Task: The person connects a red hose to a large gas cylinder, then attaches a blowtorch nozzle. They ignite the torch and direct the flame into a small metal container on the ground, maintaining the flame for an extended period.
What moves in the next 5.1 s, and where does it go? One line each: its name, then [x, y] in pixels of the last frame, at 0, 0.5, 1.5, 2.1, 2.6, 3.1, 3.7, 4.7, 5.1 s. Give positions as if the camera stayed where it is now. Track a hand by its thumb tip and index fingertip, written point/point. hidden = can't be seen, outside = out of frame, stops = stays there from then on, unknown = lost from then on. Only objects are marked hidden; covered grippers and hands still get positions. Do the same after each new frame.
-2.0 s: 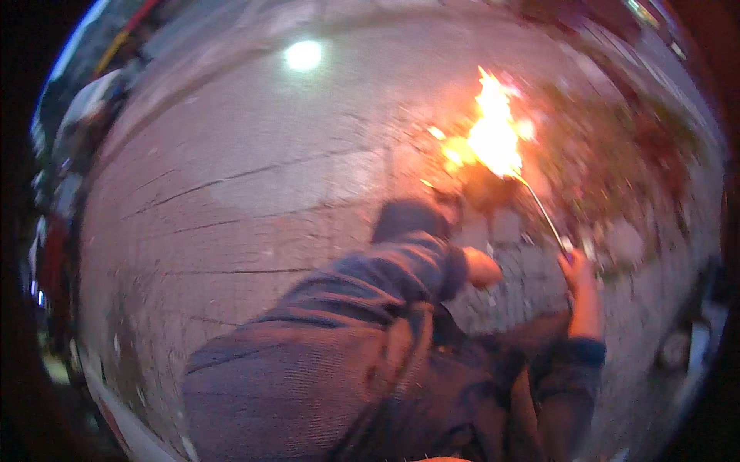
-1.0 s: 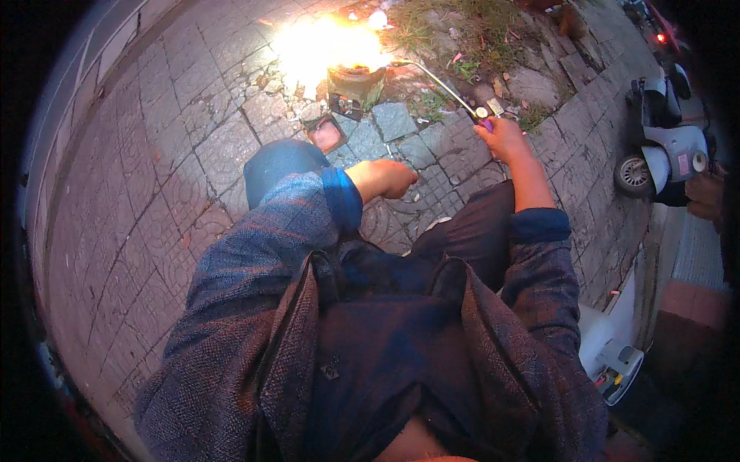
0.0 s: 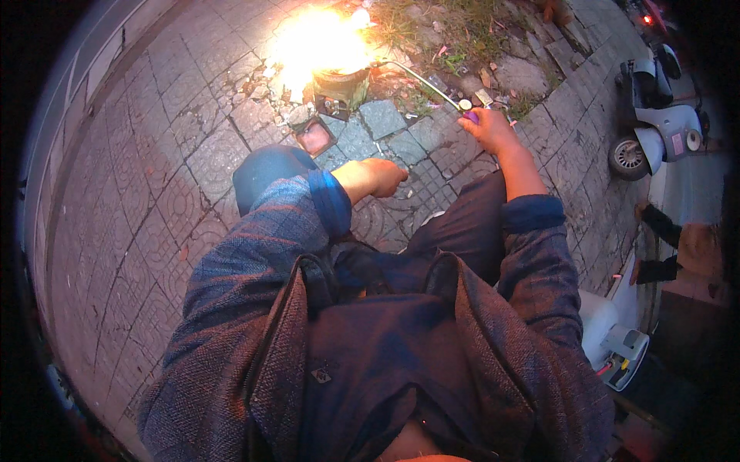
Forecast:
right hand: [460, 123]/[472, 121] [457, 122]/[469, 120] [456, 121]/[468, 118] [454, 121]/[465, 118] [452, 122]/[462, 119] [450, 121]/[458, 118] [448, 121]/[457, 119] [453, 117]/[465, 117] [454, 116]/[464, 115]

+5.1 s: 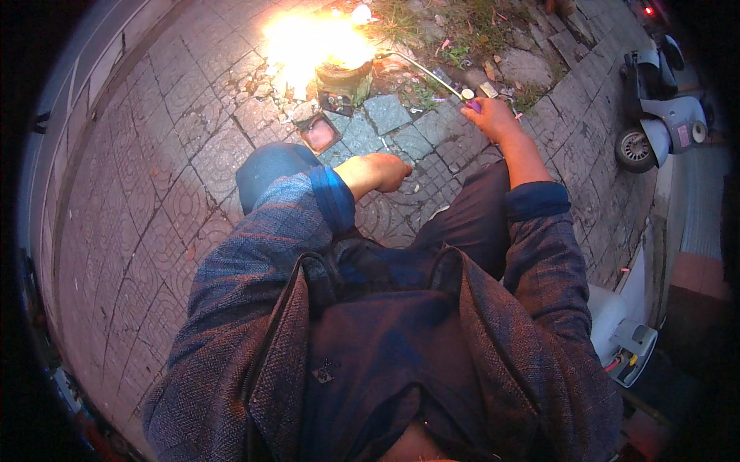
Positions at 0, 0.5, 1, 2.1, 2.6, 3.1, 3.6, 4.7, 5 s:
blowtorch with purple handle: [442, 82] [441, 79] [430, 59] [423, 63] [438, 70] [445, 77] [443, 81] stops
left hand: [395, 184]/[409, 174] [393, 183]/[407, 175] [390, 191]/[399, 183] [390, 191]/[397, 183] [397, 187]/[404, 180] stops
right hand: [463, 111]/[473, 110] [462, 106]/[473, 106] [448, 86]/[456, 84] [442, 89]/[452, 88] [458, 100]/[466, 97] [467, 106]/[474, 106] [466, 111]/[476, 113] stops

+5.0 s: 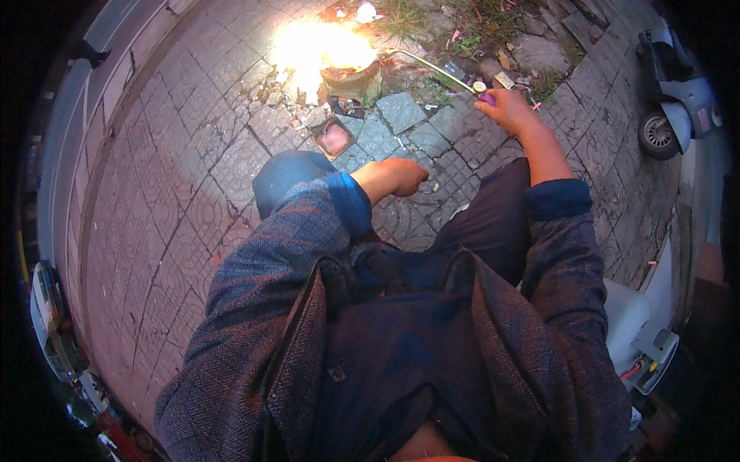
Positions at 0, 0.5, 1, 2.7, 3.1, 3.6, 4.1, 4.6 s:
blowtorch with purple handle: [451, 76] [446, 81] [449, 71] [409, 77] [443, 84] [441, 76] [465, 86] [642, 111]
red gas hose: [630, 373] [629, 373] [628, 375] [524, 303] [488, 205] [487, 193] [500, 202] [620, 385]
left hand: [414, 189]/[424, 179] [412, 190]/[423, 180] [443, 158]/[442, 137] [424, 89]/[421, 90] [450, 93]/[455, 101] [450, 81]/[453, 92] [467, 80]/[474, 91] [642, 75]/[639, 86]
right hand: [477, 105]/[487, 105] [473, 109]/[483, 109] [473, 102]/[482, 101] [620, 198]/[632, 168] [651, 301]/[654, 299] [664, 325]/[664, 324] [678, 361]/[677, 363] [620, 196]/[635, 182]

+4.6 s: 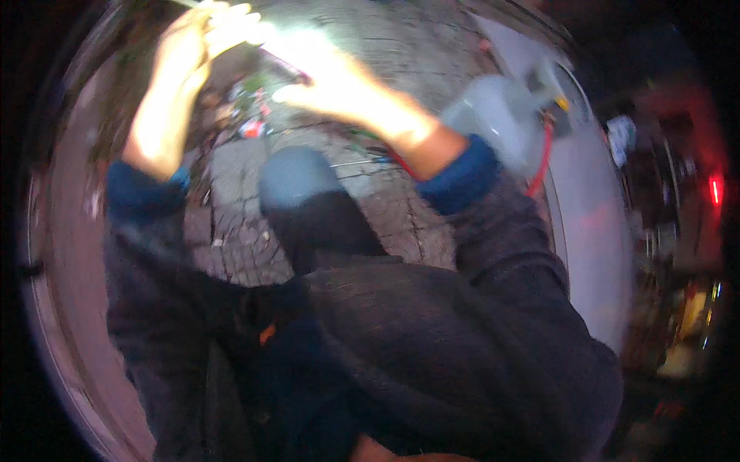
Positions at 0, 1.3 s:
blowtorch with purple handle: [231, 25] [596, 77]
red gas hose: [541, 167] [473, 218]
left hand: [206, 11]/[223, 12] [253, 85]/[259, 91]
right hand: [296, 85]/[305, 55] [582, 75]/[582, 84]

